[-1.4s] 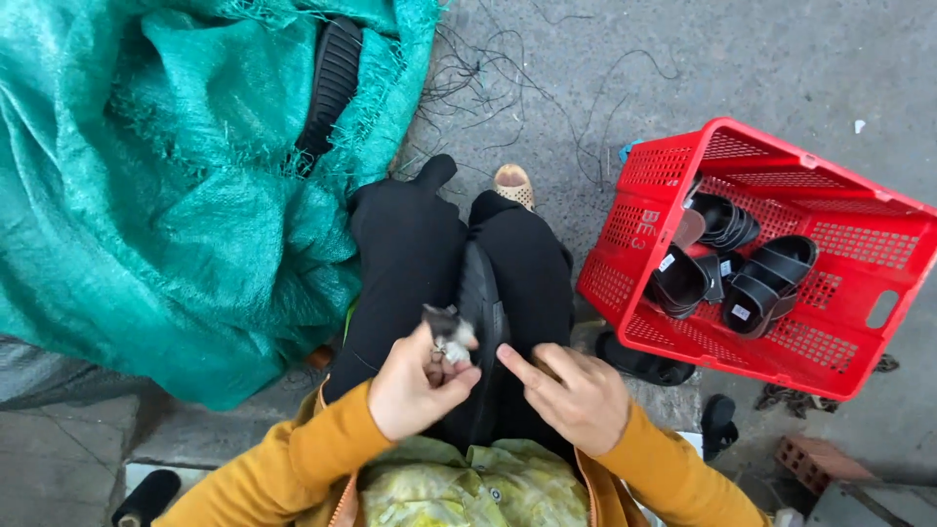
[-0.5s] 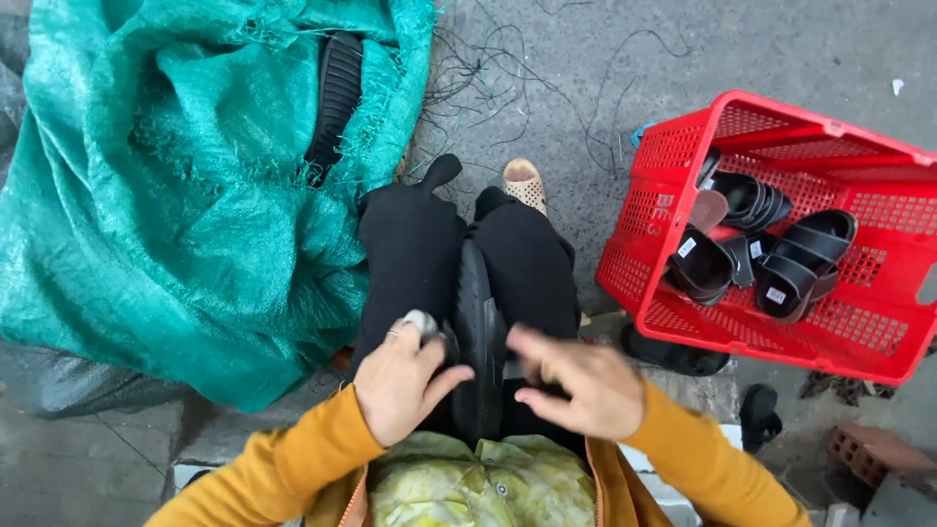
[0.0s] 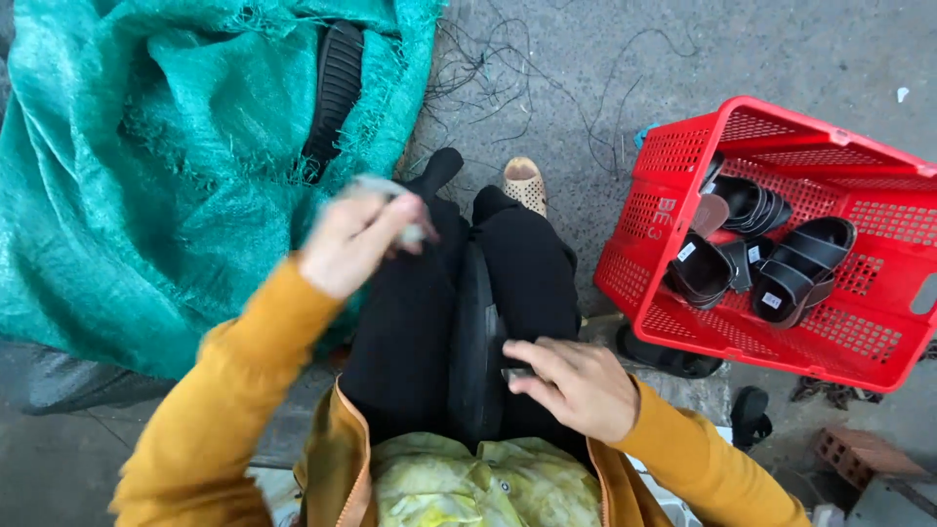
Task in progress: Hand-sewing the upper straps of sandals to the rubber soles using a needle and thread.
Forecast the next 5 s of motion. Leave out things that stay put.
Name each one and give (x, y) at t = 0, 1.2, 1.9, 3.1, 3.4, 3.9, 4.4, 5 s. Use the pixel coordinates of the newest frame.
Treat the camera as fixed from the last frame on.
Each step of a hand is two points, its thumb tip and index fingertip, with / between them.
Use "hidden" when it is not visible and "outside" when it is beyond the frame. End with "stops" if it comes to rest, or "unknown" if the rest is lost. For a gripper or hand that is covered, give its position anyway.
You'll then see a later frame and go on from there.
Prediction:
sewing awl needle: (518, 372) (502, 357) (537, 379) (516, 366) (509, 345) (505, 345) (502, 346) (495, 349)
black sewing thread: (447, 285) hidden hidden (442, 283) (415, 280) (370, 276) hidden hidden
left hand: (404, 205)/(416, 221) (472, 373)/(467, 340) (488, 381)/(513, 356) (413, 190)/(417, 222) (466, 365)/(460, 303) (472, 374)/(461, 320) (469, 390)/(449, 378) (471, 399)/(441, 342)
right hand: (524, 376)/(509, 354) (527, 375)/(517, 361) (584, 394)/(535, 363) (518, 365)/(499, 349) (536, 356)/(497, 335) (539, 355)/(494, 333) (510, 362)/(508, 339) (502, 370)/(498, 341)

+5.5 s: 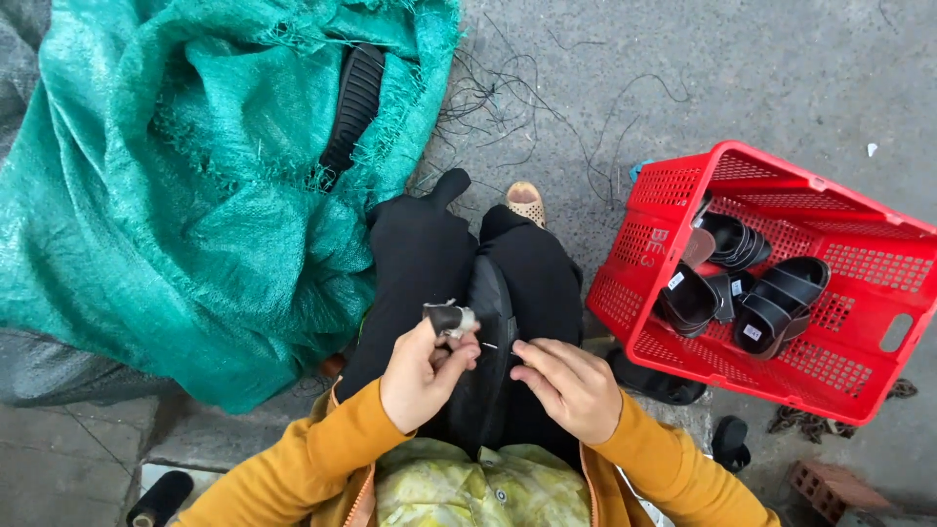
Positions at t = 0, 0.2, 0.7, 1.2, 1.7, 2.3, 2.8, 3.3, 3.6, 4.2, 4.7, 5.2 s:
sewing awl needle: (512, 351) (514, 355) (518, 354) (549, 387) (631, 380) (545, 370) (527, 344) (507, 351) (516, 352) (524, 357) (555, 376) (531, 339)
black sewing thread: hidden hidden hidden hidden (556, 369) (483, 284) hidden hidden hidden hidden hidden hidden
left hand: (471, 357)/(475, 329) (467, 386)/(472, 354) (468, 379)/(478, 364) (502, 379)/(521, 362) (501, 391)/(485, 369) (467, 188)/(488, 220) (490, 372)/(483, 315) (494, 378)/(481, 329) (468, 383)/(482, 360) (499, 385)/(491, 390) (485, 351)/(487, 364) (445, 184)/(439, 205)
right hand: (514, 372)/(520, 344) (518, 374)/(521, 345) (521, 369)/(527, 342) (591, 395)/(549, 371) (628, 411)/(691, 348) (529, 368)/(520, 356) (551, 356)/(516, 333) (522, 362)/(515, 349) (524, 368)/(523, 342) (550, 381)/(534, 362) (544, 383)/(533, 354) (543, 350)/(520, 322)

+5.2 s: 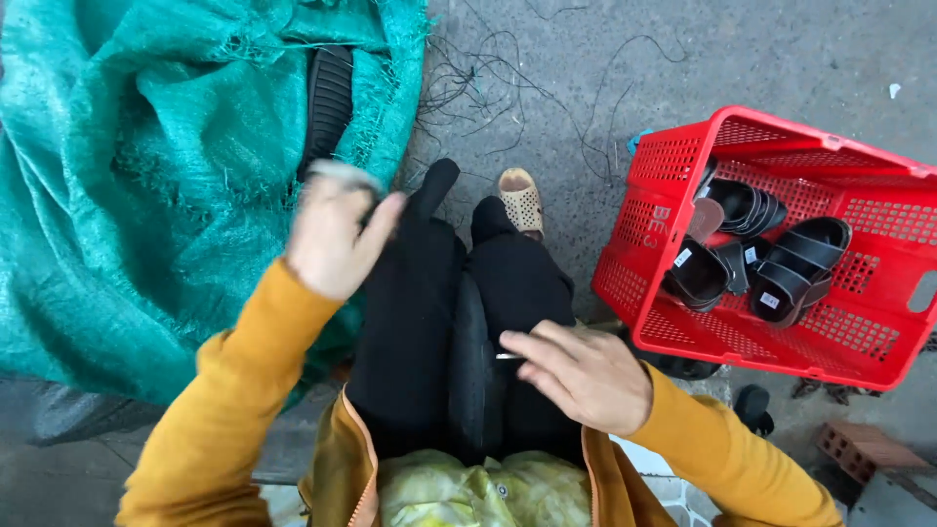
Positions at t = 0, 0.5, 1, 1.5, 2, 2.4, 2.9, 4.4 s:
black rubber-soled sandal: (473, 363) (464, 364) (466, 368) (454, 370) (464, 373) (462, 384) (462, 384) (478, 364)
sewing awl needle: (512, 356) (503, 350) (503, 352) (563, 347) (629, 394) (552, 387) (518, 370) (521, 371)
black sewing thread: hidden hidden hidden (513, 346) (531, 356) (481, 334) (418, 306) (389, 324)
left hand: (404, 202)/(402, 222) (476, 389)/(459, 329) (479, 400)/(449, 385) (483, 372)/(477, 343) (476, 399)/(466, 403) (462, 375)/(469, 383) (383, 228)/(381, 232) (489, 391)/(477, 327)
right hand: (526, 366)/(499, 340) (540, 359)/(491, 336) (516, 369)/(513, 353) (593, 368)/(584, 364) (645, 365)/(625, 351) (538, 394)/(526, 379) (518, 388)/(502, 350) (544, 377)/(495, 356)

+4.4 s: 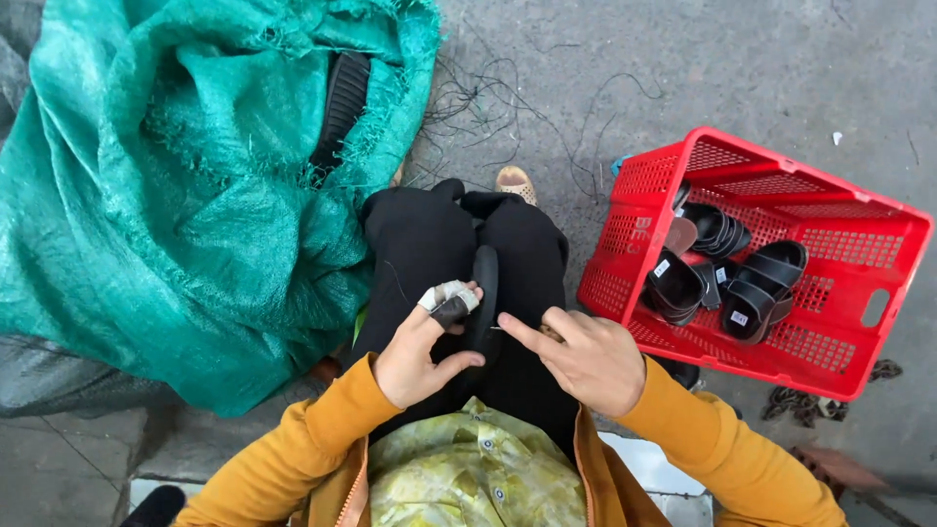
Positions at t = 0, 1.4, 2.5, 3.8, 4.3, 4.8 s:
black rubber-soled sandal: (483, 315) (476, 298) (472, 290) (474, 309) (484, 306) (485, 299)
sewing awl needle: (520, 331) (497, 332) (540, 355) (529, 341) (504, 336) (507, 334)
black sewing thread: (398, 283) (398, 264) hidden (461, 259) (409, 277) hidden
left hand: (487, 355)/(481, 290) (484, 369)/(488, 307) (481, 348)/(505, 322) (462, 157)/(454, 192) (476, 353)/(478, 295) (485, 354)/(485, 293)
right hand: (540, 339)/(497, 315) (509, 338)/(505, 321) (579, 365)/(538, 337) (512, 345)/(505, 328) (536, 352)/(503, 320) (527, 359)/(504, 319)

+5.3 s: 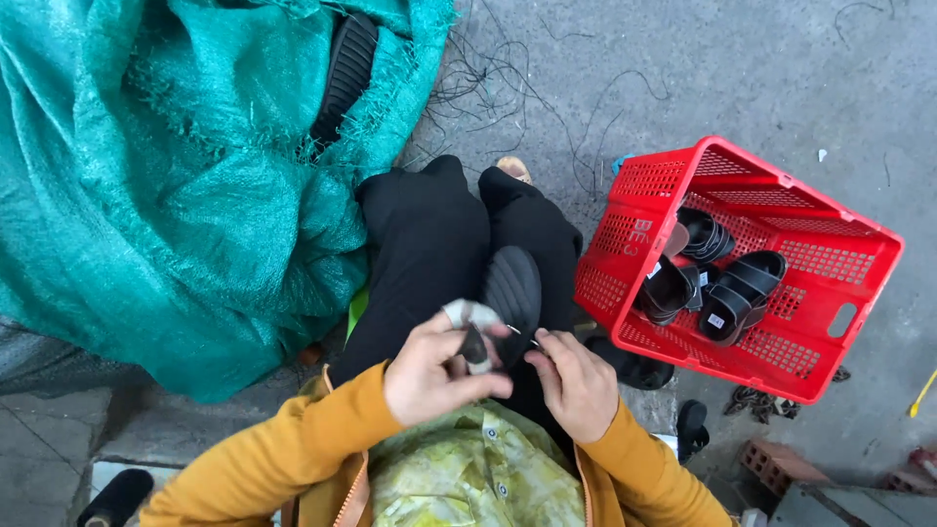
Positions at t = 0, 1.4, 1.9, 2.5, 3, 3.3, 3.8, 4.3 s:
sewing awl needle: (530, 341) (606, 353) (532, 393) (530, 370) (555, 361) (537, 426) (569, 421) (550, 398)
black sewing thread: hidden (556, 336) (527, 338) (527, 335) (478, 331) (483, 313) (483, 327) (465, 329)
left hand: (502, 378)/(490, 358) (513, 359)/(520, 314) (501, 357)/(492, 318) (512, 352)/(501, 317) (450, 305)/(425, 311) (421, 302)/(414, 248) (460, 337)/(474, 325) (472, 354)/(439, 333)
right hand: (534, 357)/(541, 334) (633, 382)/(600, 336) (520, 403)/(506, 388) (546, 341)/(529, 335) (540, 374)/(535, 369) (525, 415)/(521, 411) (547, 424)/(527, 405) (533, 396)/(514, 383)

